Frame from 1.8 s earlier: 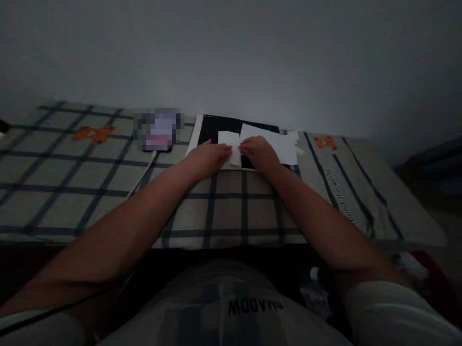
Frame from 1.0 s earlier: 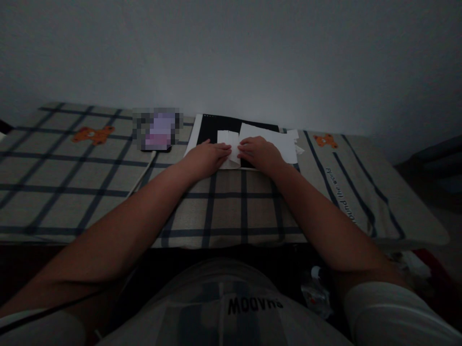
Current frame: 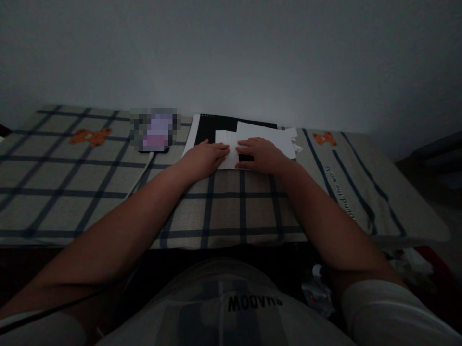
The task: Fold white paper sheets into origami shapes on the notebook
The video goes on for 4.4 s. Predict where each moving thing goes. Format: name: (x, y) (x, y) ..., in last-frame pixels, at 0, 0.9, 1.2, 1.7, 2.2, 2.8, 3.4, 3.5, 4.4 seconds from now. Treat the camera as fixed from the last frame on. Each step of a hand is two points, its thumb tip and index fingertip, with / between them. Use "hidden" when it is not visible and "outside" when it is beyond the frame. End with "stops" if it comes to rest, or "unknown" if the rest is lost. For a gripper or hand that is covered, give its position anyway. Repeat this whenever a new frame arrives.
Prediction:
right hand: (235, 166)/(233, 152) (236, 155)/(231, 157) (238, 151)/(232, 148) (233, 158)/(232, 147) (228, 169)/(232, 146) (234, 159)/(231, 150) (230, 178)/(226, 163) (231, 179)/(226, 164) (233, 168)/(233, 154)

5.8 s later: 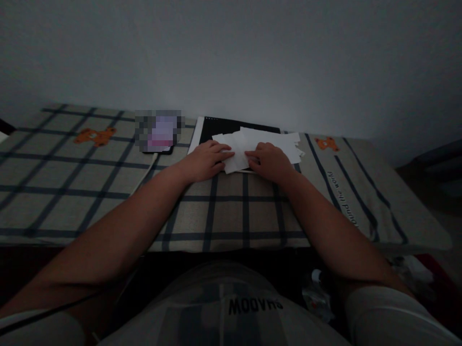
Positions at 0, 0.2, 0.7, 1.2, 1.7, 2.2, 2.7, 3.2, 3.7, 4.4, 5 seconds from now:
left hand: (224, 163)/(235, 155) (224, 163)/(239, 160) (209, 148)/(216, 151) (220, 157)/(230, 151) (226, 161)/(228, 150) (227, 154)/(231, 132) (229, 178)/(233, 156) (229, 163)/(232, 164) (224, 159)/(233, 150) (218, 153)/(225, 151) (223, 151)/(221, 152)
right hand: (249, 159)/(245, 156) (247, 159)/(241, 156) (247, 161)/(241, 156) (246, 162)/(236, 159) (241, 169)/(239, 154) (240, 165)/(232, 139) (236, 175)/(230, 147) (241, 169)/(231, 156) (248, 157)/(235, 155) (248, 156)/(242, 141) (249, 149)/(247, 152)

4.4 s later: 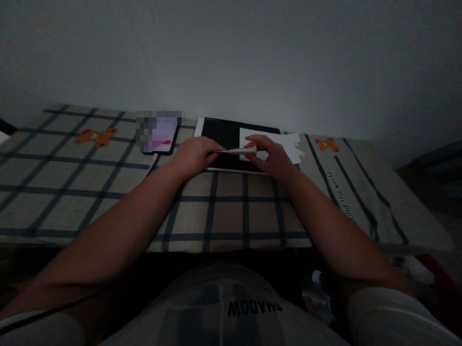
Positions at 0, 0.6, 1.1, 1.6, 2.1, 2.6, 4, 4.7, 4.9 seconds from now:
creased white paper sheet: (235, 151) (234, 151) (231, 151) (231, 152) (231, 151) (233, 141) (224, 143) (237, 166) (239, 167)
left hand: (218, 154)/(225, 152) (223, 152)/(221, 153) (217, 150)/(209, 153) (217, 151)/(205, 157) (217, 150)/(204, 157) (216, 137)/(217, 135) (218, 135)/(213, 123) (236, 157)/(238, 141) (233, 147)/(231, 145)
right hand: (248, 157)/(242, 142) (249, 150)/(247, 153) (247, 151)/(247, 154) (247, 150)/(247, 155) (247, 154)/(247, 154) (254, 145)/(249, 141) (238, 169)/(228, 157) (236, 150)/(238, 154) (235, 151)/(239, 154)

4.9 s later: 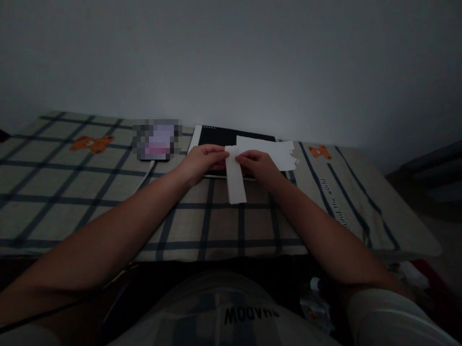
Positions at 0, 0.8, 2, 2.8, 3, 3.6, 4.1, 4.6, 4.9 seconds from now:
creased white paper sheet: (235, 174) (232, 174) (234, 157) (232, 146) (233, 147) (234, 141) (233, 139) (234, 137) (237, 137)
left hand: (230, 155)/(228, 152) (229, 148)/(222, 152) (236, 161)/(228, 162) (232, 157)/(225, 158) (234, 157)/(226, 159) (232, 158)/(227, 158) (231, 159)/(225, 158) (233, 164)/(223, 159) (233, 168)/(224, 164)

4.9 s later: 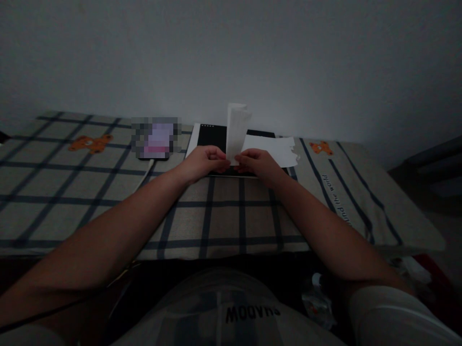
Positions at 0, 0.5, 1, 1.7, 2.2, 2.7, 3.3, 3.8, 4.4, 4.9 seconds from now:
creased white paper sheet: (236, 134) (235, 141) (234, 149) (233, 162) (231, 172) (230, 177) (230, 167) (234, 161) (231, 158) (228, 151)
left hand: (233, 166)/(223, 162) (232, 159)/(223, 160) (234, 159)/(224, 160) (233, 157)/(227, 157) (235, 157)/(225, 156) (234, 156)/(227, 155) (230, 156)/(226, 150) (234, 160)/(227, 154) (235, 166)/(233, 149) (222, 151)/(226, 150)
right hand: (230, 158)/(237, 159) (230, 157)/(238, 159) (232, 157)/(237, 158) (233, 159)/(239, 159) (231, 160)/(237, 161) (232, 157)/(237, 159) (235, 151)/(239, 153) (237, 150)/(244, 154) (231, 158)/(236, 155) (236, 152)/(237, 150)

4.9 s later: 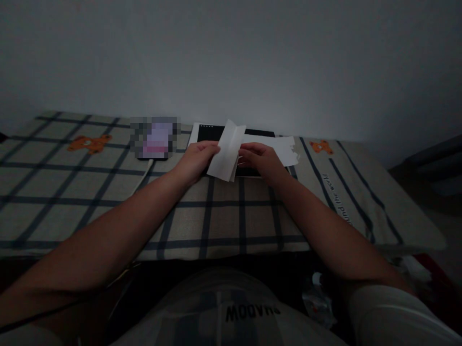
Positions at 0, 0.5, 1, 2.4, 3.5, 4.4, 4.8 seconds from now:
right hand: (236, 151)/(237, 149) (239, 148)/(238, 148) (252, 148)/(252, 145) (249, 161)/(243, 163) (246, 179)/(242, 165) (250, 169)/(240, 169) (247, 170)/(234, 166)

